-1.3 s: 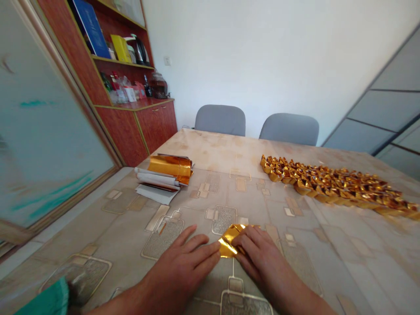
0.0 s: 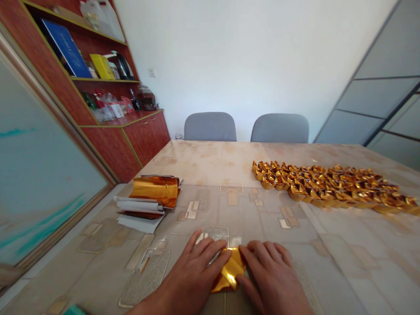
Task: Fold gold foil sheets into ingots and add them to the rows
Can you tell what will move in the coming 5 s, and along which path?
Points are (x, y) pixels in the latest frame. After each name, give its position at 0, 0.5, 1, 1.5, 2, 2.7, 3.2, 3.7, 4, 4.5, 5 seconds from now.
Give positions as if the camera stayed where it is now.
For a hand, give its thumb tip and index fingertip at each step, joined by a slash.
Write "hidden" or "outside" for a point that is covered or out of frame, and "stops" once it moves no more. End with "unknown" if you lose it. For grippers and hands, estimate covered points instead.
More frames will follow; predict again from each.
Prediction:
left hand: (214, 268)/(232, 254) (212, 259)/(227, 248) (217, 257)/(226, 244) (214, 266)/(220, 272) (225, 289)/(227, 289) (221, 285)/(232, 279) (222, 287)/(237, 271) (221, 285)/(234, 269) (222, 285)/(236, 269) (222, 289)/(238, 270) (220, 289)/(237, 272)
right hand: (239, 269)/(239, 254) (248, 258)/(250, 259) (252, 260)/(252, 268) (243, 262)/(239, 271) (240, 277)/(239, 290) (242, 263)/(242, 267) (237, 255)/(243, 265) (237, 255)/(245, 265) (237, 255)/(245, 264) (239, 253)/(242, 253) (238, 250)/(240, 257)

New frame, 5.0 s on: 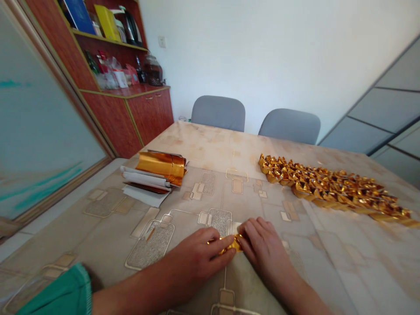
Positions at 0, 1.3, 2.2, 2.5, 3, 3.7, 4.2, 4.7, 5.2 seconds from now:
folded gold foil sheet: (234, 244) (235, 244) (246, 231) (248, 246) (244, 236) (242, 235) (248, 242) (243, 233) (241, 231)
left hand: (221, 264)/(239, 252) (227, 244)/(228, 244) (241, 228)/(233, 235) (253, 242)/(238, 245) (249, 236)/(237, 234) (239, 229)/(231, 226) (247, 241)/(233, 237) (247, 242)/(233, 237) (248, 242)/(236, 237)
right hand: (239, 234)/(240, 240) (240, 239)/(236, 237) (275, 226)/(259, 232) (263, 235)/(261, 244) (248, 250)/(254, 259) (248, 255)/(239, 243) (247, 262)/(242, 258) (248, 253)/(250, 259) (248, 245)/(251, 253)

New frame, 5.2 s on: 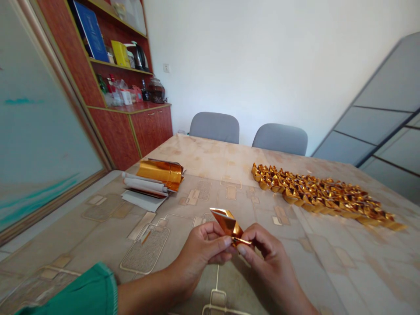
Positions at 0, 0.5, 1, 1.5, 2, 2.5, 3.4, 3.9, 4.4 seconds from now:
left hand: (238, 238)/(228, 238) (230, 230)/(225, 227) (236, 237)/(228, 234) (234, 234)/(231, 234) (238, 243)/(232, 243) (240, 241)/(238, 242) (241, 245)/(239, 248) (235, 236)/(233, 243) (236, 236)/(234, 243)
right hand: (238, 242)/(242, 252) (239, 258)/(231, 249) (242, 243)/(245, 252) (234, 252)/(231, 253) (231, 261)/(229, 265) (238, 240)/(244, 251) (232, 248)/(247, 256) (239, 242)/(243, 250) unknown

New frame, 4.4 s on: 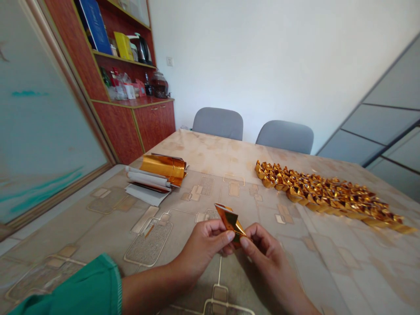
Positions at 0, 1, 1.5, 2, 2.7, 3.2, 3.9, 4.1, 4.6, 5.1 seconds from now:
folded gold foil sheet: (232, 225) (239, 232) (238, 233) (242, 246) (240, 249) (236, 246) (233, 243) (234, 238) (236, 233) (237, 236)
left hand: (240, 234)/(237, 240) (237, 238)/(230, 237) (233, 238)/(240, 245) (235, 241)/(235, 249) (240, 239)/(235, 243) (237, 236)/(229, 231) (237, 240)/(235, 230) (241, 239)/(238, 231) (244, 240)/(242, 232) (243, 242)/(249, 236)

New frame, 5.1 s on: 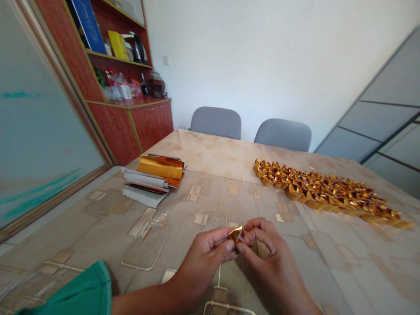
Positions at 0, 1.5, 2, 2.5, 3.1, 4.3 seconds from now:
left hand: (243, 242)/(248, 236) (238, 236)/(239, 230) (239, 241)/(233, 236) (240, 242)/(231, 238) (238, 239)/(230, 237) (237, 232)/(233, 234)
right hand: (238, 242)/(242, 253) (242, 242)/(246, 239) (239, 243)/(242, 246) (244, 234)/(247, 250) (238, 244)/(239, 254) (240, 245)/(244, 250)

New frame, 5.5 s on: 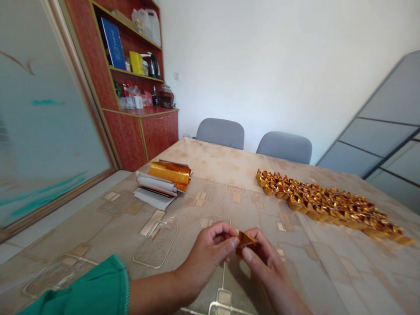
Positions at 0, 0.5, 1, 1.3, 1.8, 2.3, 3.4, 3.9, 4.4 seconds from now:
folded gold foil sheet: (244, 241) (244, 246) (243, 245) (244, 247) (243, 254) (244, 247) (246, 263) (251, 267) (252, 264)
left hand: (243, 241)/(237, 243) (243, 238)/(235, 241) (242, 236)/(235, 241) (243, 237)/(237, 240) (249, 251)/(244, 244) (247, 259)/(246, 235) (249, 261)/(245, 247) (246, 258)/(247, 253) (248, 256)/(249, 256)
right hand: (248, 247)/(242, 250) (251, 242)/(238, 244) (249, 247)/(235, 241) (253, 252)/(240, 243) (250, 254)/(248, 252) (250, 248)/(249, 245) (254, 254)/(252, 261) (257, 252)/(253, 265) (258, 250)/(252, 263)

